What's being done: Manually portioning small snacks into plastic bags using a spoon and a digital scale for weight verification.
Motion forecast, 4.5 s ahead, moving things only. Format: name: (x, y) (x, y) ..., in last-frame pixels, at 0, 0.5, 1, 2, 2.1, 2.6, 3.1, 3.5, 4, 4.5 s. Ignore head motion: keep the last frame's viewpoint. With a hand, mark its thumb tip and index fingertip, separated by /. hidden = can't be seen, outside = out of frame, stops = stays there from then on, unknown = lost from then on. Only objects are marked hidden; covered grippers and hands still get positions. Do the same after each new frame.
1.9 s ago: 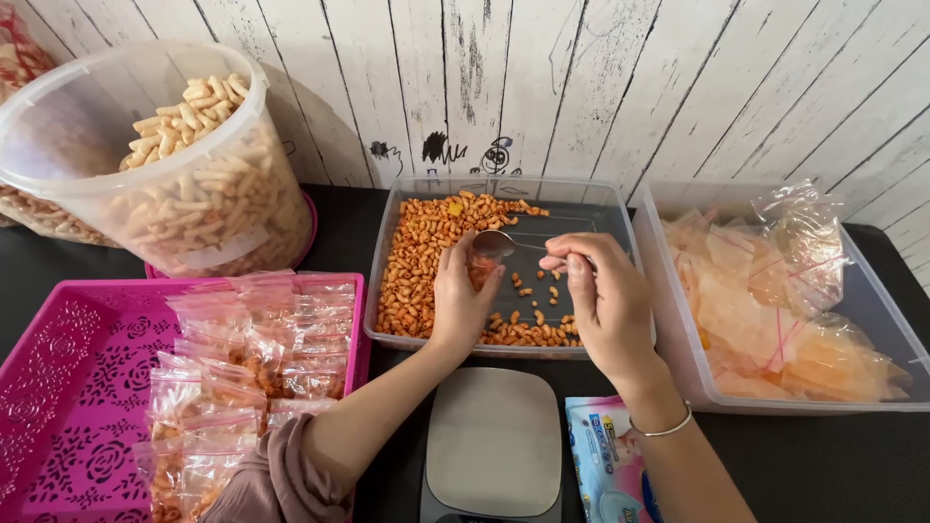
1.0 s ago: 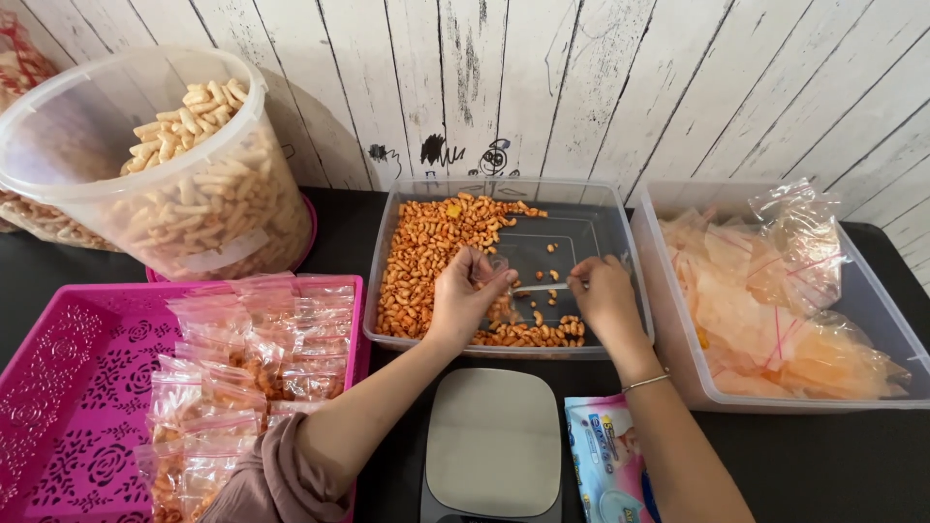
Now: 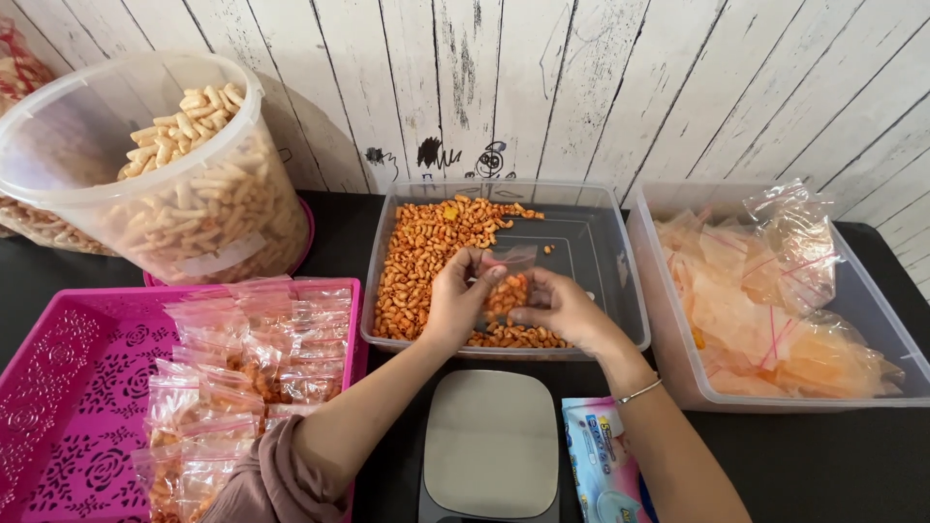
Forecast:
small clear zip bag: (507, 285) (517, 260) (512, 263) (516, 304) (514, 314) (495, 393) (497, 406) stops
left hand: (503, 267)/(495, 267) (525, 294)/(502, 260) (513, 277)/(496, 258) (505, 271)/(501, 269) (499, 280)/(494, 279) (476, 362)/(476, 361) (470, 373)/(466, 356) (455, 353)/(453, 345) (457, 356)/(456, 349) (471, 367)/(467, 355)
right hand: (505, 322)/(508, 288) (522, 274)/(524, 274) (519, 295)/(521, 261) (531, 263)/(527, 260) (531, 274)/(526, 271) (512, 367)/(513, 356) (522, 377)/(525, 354) (542, 373)/(544, 358) (533, 381)/(539, 366) (517, 385)/(522, 370)

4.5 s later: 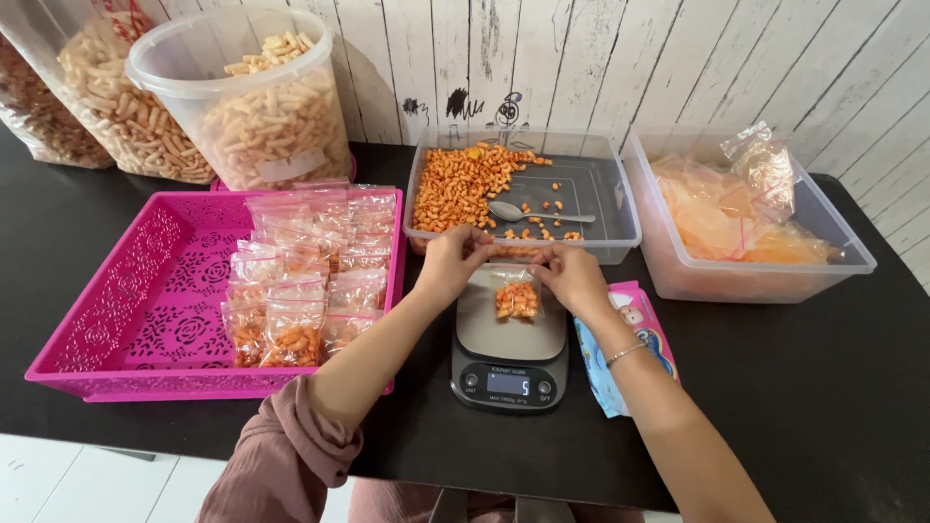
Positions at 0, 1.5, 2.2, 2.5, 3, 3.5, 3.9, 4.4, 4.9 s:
small clear zip bag: (516, 293) (481, 239) (218, 323) (232, 331) (236, 335) (247, 334) (229, 329) (237, 332) (233, 338)
left hand: (495, 251)/(491, 243) (467, 207)/(474, 209) (175, 284)/(191, 290) (197, 315)/(197, 312) (227, 335)/(246, 309) (241, 312)/(261, 310) (243, 299)/(227, 292) (240, 360)/(258, 325) (261, 333)/(265, 307)
right hand: (532, 271)/(536, 262) (538, 219)/(536, 215) (507, 210)/(505, 212) (506, 213)/(507, 216) (506, 218)/(508, 219) (504, 220)/(508, 222) stops

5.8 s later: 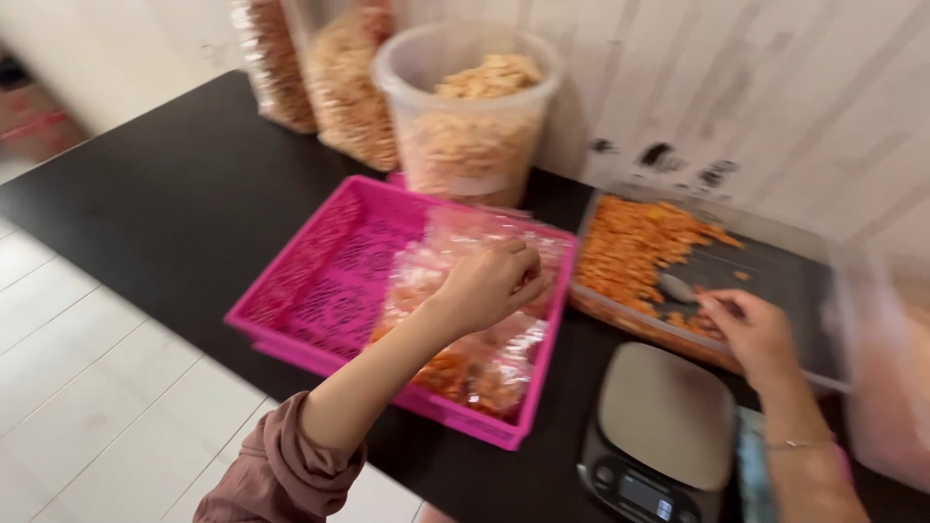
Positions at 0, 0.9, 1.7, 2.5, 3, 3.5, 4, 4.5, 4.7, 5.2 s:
small clear zip bag: hidden hidden hidden outside outside (729, 267) (720, 279) (718, 267) (733, 265) (717, 259)
left hand: (545, 281)/(524, 280) (744, 341)/(722, 340) (738, 336)/(714, 346) (738, 336)/(713, 344) (740, 333)/(714, 339) (692, 230)/(696, 232) (713, 265)/(714, 260) (688, 250)/(686, 253) (704, 257)/(698, 259) (696, 257)/(689, 258)
right hand: (705, 301)/(701, 299) (867, 337)/(875, 320) outside outside outside (747, 259)/(739, 260) (732, 270)/(722, 270) (766, 283)/(771, 270) (786, 262)/(797, 250) (750, 261)/(746, 257)

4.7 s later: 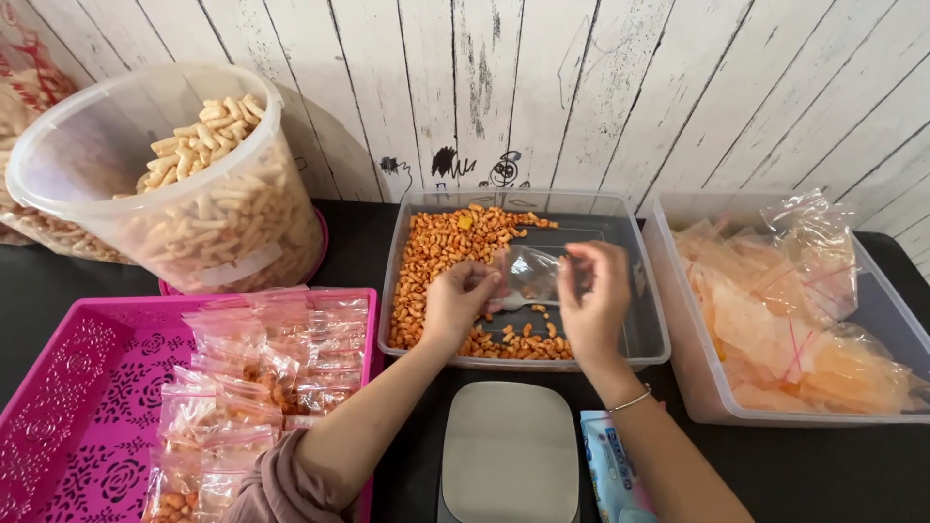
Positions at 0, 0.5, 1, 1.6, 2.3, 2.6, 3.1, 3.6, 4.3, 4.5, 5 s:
small clear zip bag: (525, 275) (506, 275) (507, 286) (510, 291) (514, 284) (518, 294) (523, 292) (523, 299) (520, 300) (517, 302) (508, 289)
left hand: (498, 274)/(497, 273) (493, 273)/(490, 274) (513, 288)/(512, 282) (515, 289)/(509, 291) (521, 299)/(511, 303) (530, 326)/(528, 256) (533, 325)/(529, 266) (524, 309)/(526, 279) (538, 331)/(524, 272) (534, 321)/(523, 279) (524, 300)/(508, 271)
right hand: (567, 259)/(570, 248) (525, 279)/(523, 273) (501, 317)/(506, 282) (518, 295)/(511, 301) (524, 290)/(521, 280) (537, 294)/(522, 291) (526, 299)/(533, 287) (520, 302)/(526, 289) (524, 299)/(523, 284) (521, 295)/(524, 287) (585, 307)/(582, 298)

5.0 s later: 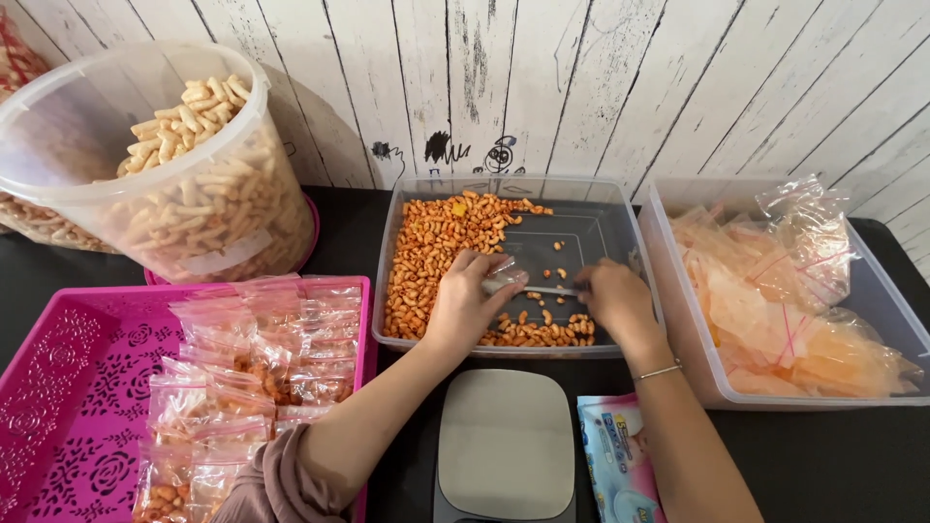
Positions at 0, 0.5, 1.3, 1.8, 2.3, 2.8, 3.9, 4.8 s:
metal spoon: (549, 291) (554, 260) (569, 279) (557, 287) (596, 241) (563, 253) (615, 282) (576, 267)
small clear zip bag: (504, 278) (488, 261) (494, 266) (489, 260) (489, 261) (506, 272) (504, 273) (478, 259)
left hand: (520, 288)/(504, 259) (512, 264)/(489, 253) (515, 269)/(489, 254) (512, 267)/(489, 246) (510, 270)/(483, 250) (523, 293)/(500, 255) (517, 276)/(500, 258) (494, 258)/(469, 233)
right hand: (581, 295)/(578, 286) (591, 240)/(588, 244) (603, 249)/(588, 253) (580, 261)/(565, 269) (653, 224)/(635, 225) (604, 234)/(586, 239) (639, 228)/(630, 240) (616, 243)/(606, 240)

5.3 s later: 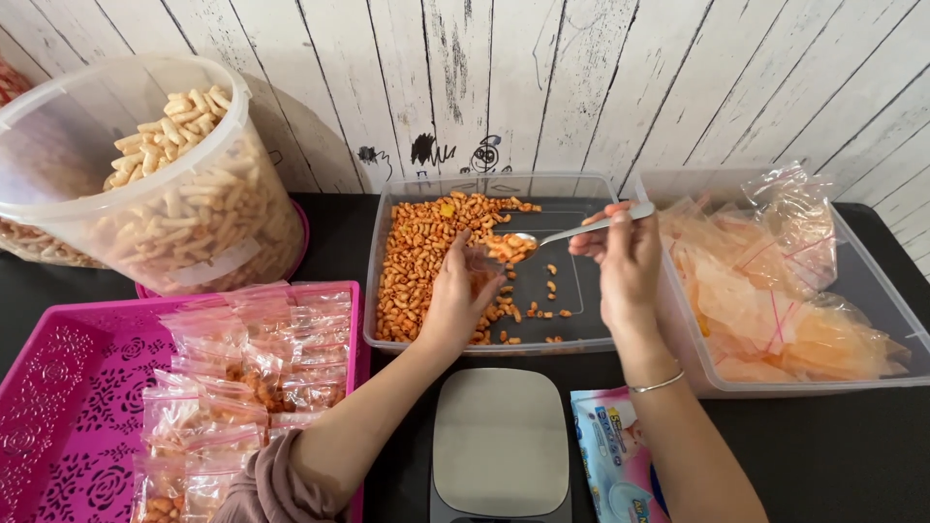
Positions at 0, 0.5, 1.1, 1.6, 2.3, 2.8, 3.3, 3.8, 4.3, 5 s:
metal spoon: (567, 234) (514, 256) (558, 255) (534, 287) (582, 279) (582, 279) (582, 279) (582, 279) hidden hidden
small clear zip bag: (482, 267) (487, 273) (473, 273) (489, 290) (493, 284) (507, 278) (510, 291) (513, 295) (523, 289) (503, 258)
left hand: (505, 278)/(467, 232) (502, 279)/(464, 232) (502, 272)/(476, 243) (514, 276)/(487, 278) (508, 275)/(483, 256) (507, 283)/(494, 275) (505, 292)/(496, 293) (505, 280)/(507, 296) (506, 290)/(505, 295) (519, 299)/(493, 283)
right hand: (627, 213)/(615, 210) (545, 250)/(531, 247) (595, 237)/(606, 222) (558, 277)/(564, 275) (488, 325)/(493, 298) (519, 276)/(516, 275) (510, 280)/(513, 278) (514, 281)/(518, 282) (534, 252)/(526, 272) (511, 288)/(513, 264)

